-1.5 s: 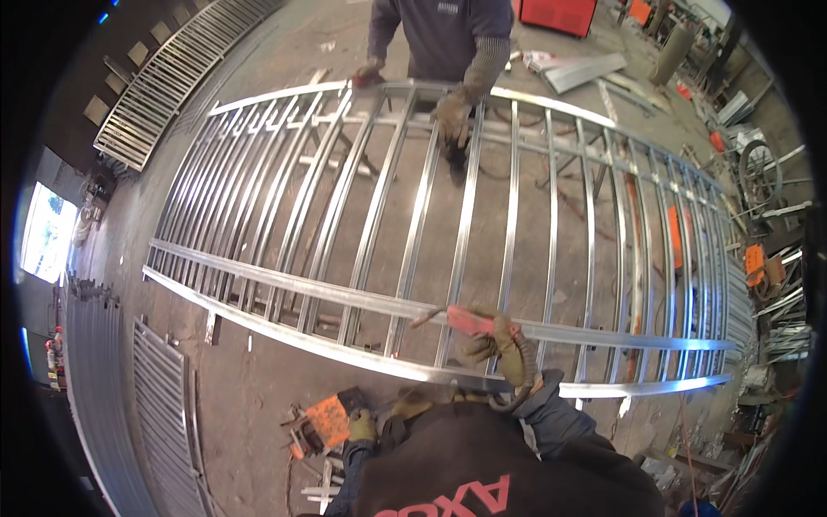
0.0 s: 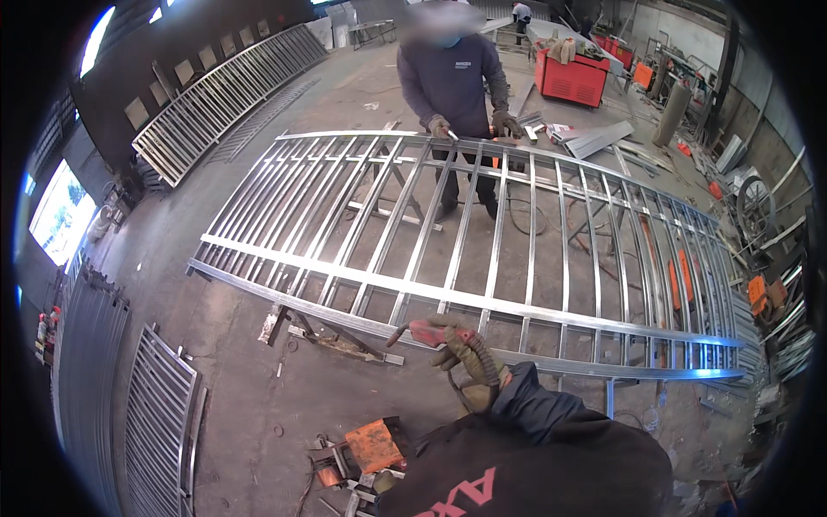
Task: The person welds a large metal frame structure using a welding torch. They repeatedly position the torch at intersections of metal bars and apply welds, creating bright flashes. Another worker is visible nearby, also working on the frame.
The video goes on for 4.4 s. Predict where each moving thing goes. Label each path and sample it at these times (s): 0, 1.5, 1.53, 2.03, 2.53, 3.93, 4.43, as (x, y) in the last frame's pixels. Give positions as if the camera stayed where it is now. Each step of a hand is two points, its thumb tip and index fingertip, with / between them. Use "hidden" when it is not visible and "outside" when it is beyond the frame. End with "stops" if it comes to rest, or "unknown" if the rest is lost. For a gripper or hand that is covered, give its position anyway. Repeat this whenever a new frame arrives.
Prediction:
red welding torch: (430, 333) (447, 295) (448, 292) (452, 290) (445, 298) (437, 346) (431, 326)
left hand: (399, 467)/(388, 465) (398, 448)/(387, 446) (398, 448)/(387, 447) (398, 448)/(388, 447) (397, 450)/(389, 449) (402, 460)/(395, 458) (397, 456)/(390, 453)
right hand: (449, 333)/(431, 325) (464, 293)/(450, 290) (465, 292)/(451, 288) (470, 288)/(454, 286) (461, 296)/(446, 293) (451, 345)/(437, 336) (446, 325)/(432, 315)

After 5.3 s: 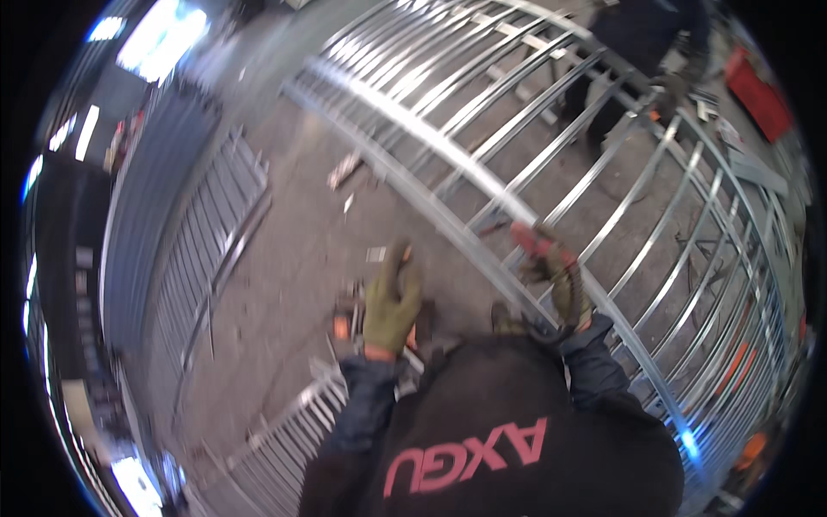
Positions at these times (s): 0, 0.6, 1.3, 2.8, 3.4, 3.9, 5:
red welding torch: (530, 240) (524, 244) (533, 248) (574, 285) (557, 298) (555, 300) (562, 292)
cigarette: (407, 255) (422, 447) (343, 328) hidden hidden hidden hidden
left hand: (408, 281)/(398, 252) outside (293, 371)/(323, 295) (401, 351)/(388, 338) (383, 341)/(381, 350) (390, 338)/(386, 343) (385, 336)/(382, 342)
right hand: (547, 252)/(531, 234) (552, 247)/(535, 232) (550, 259)/(535, 238) (600, 295)/(579, 275) (586, 310)/(567, 294) (582, 312)/(562, 296) (586, 300)/(566, 286)

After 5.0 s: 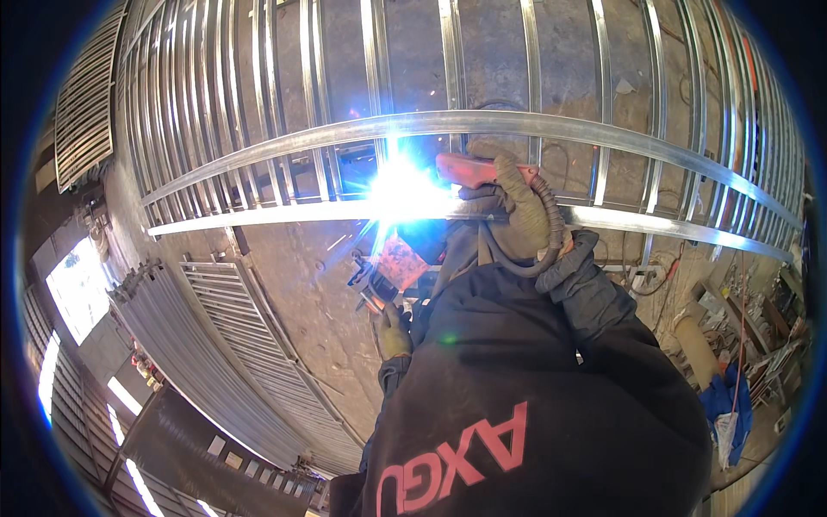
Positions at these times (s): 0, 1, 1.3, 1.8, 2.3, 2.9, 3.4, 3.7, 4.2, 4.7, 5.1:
red welding torch: (465, 169) (474, 157) (442, 153) (415, 205) (415, 209) (405, 176) (382, 158) (404, 153) (396, 168) stops
left hand: (385, 304)/(393, 301) (402, 295)/(407, 294) (384, 272)/(397, 268) (397, 289)/(409, 287) (395, 288)/(407, 285) (390, 289)/(401, 288) (395, 283)/(403, 281) (395, 294)/(406, 293) (386, 306)/(399, 304) stops
right hand: (503, 157)/(468, 152) (529, 146)/(484, 132) (487, 147)/(450, 129) (456, 205)/(426, 187) (451, 209)/(423, 178) (436, 173)/(415, 148) (405, 139)/(394, 131) (432, 141)/(412, 138) (428, 147)/(406, 147) (430, 151)/(407, 152) (429, 153)/(407, 155)

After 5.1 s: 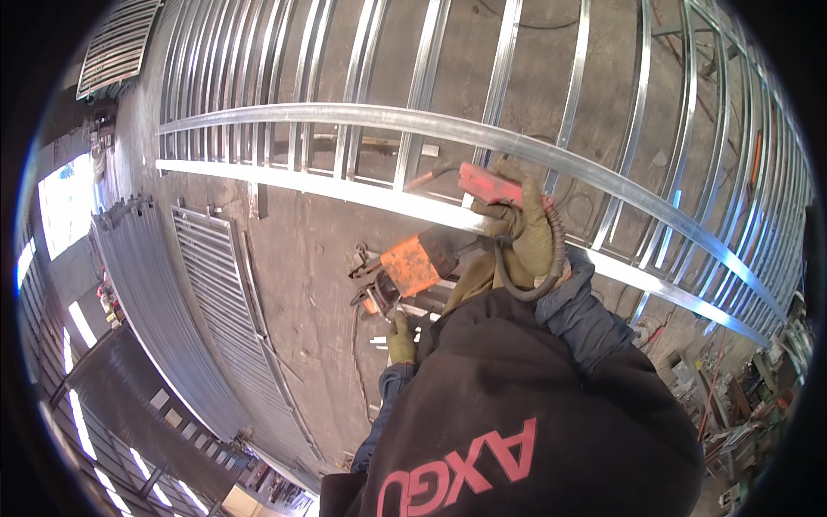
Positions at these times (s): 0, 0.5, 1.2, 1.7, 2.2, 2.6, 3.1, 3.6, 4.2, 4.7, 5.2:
red welding torch: (487, 185) (483, 183) (484, 185) (484, 181) (479, 178) (494, 174) (493, 185) (496, 206) (430, 166) (443, 139) (424, 152)
left hand: (396, 309)/(407, 311) (396, 304)/(405, 306) (395, 313)/(408, 316) (400, 314)/(409, 316) (404, 313)/(412, 317) (406, 317)/(414, 320) (409, 318)/(418, 323) (405, 319)/(414, 317) (388, 311)/(402, 309) (353, 286)/(371, 285) (331, 240)/(347, 246)
right hand: (531, 181)/(498, 172) (522, 181)/(487, 170) (526, 182)/(493, 169) (521, 178)/(492, 166) (520, 178)/(491, 176) (541, 172)/(505, 159) (539, 183)/(506, 169) (557, 214)/(512, 182) (473, 154)/(445, 143) (484, 131)/(456, 125) (459, 149)/(445, 132)

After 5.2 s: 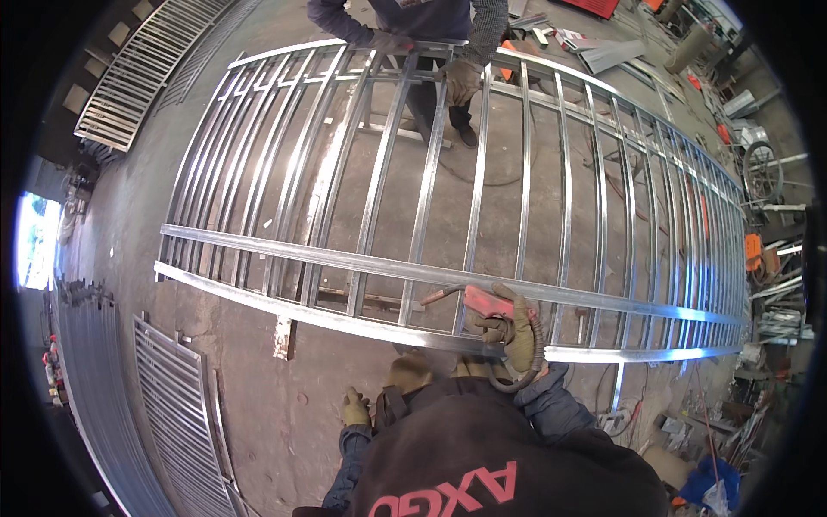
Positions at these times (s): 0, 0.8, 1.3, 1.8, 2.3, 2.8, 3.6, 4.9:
red welding torch: (486, 302) (474, 323) (469, 322) (467, 321) (468, 316) (474, 311) (482, 298) (427, 308)
left hand: (345, 388)/(358, 394) (346, 400)/(355, 407) (345, 403)/(353, 410) (346, 408)/(348, 413) (347, 410)/(347, 417) (349, 417)/(351, 425) (335, 382)/(348, 391) (307, 372)/(318, 382)
right hand: (518, 298)/(495, 288) (508, 317)/(482, 310) (505, 316)/(477, 310) (499, 315)/(475, 312) (494, 314)/(470, 311) (507, 307)/(479, 303) (529, 298)/(494, 284) (459, 310)/(442, 293)

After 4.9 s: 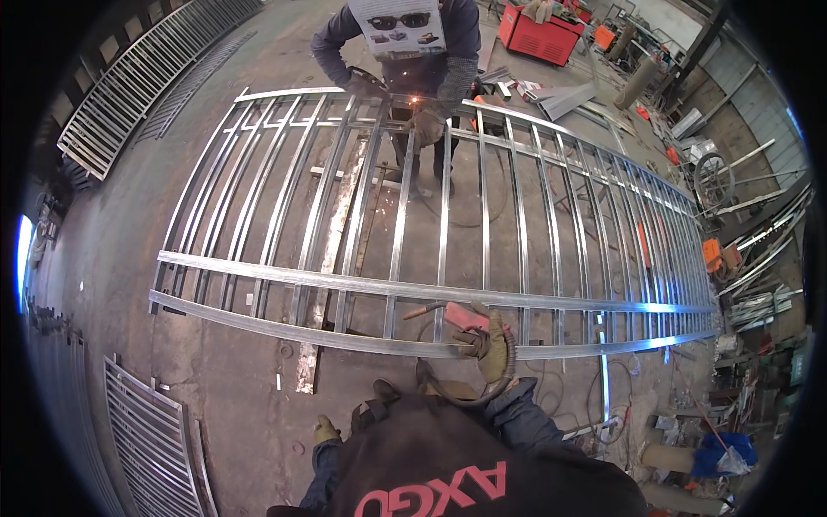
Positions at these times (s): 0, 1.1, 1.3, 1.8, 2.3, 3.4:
red welding torch: (465, 318) (477, 312) (479, 308) (477, 311) (477, 305) (470, 313)
left hand: (317, 411)/(326, 422) (339, 414)/(346, 428) (341, 413)/(346, 425) (353, 436)/(351, 449) (339, 417)/(345, 430) (350, 440)/(344, 444)
right hand: (497, 313)/(474, 306) (510, 303)/(484, 299) (511, 300)/(486, 296) (510, 304)/(484, 301) (507, 297)/(482, 292) (498, 304)/(474, 303)

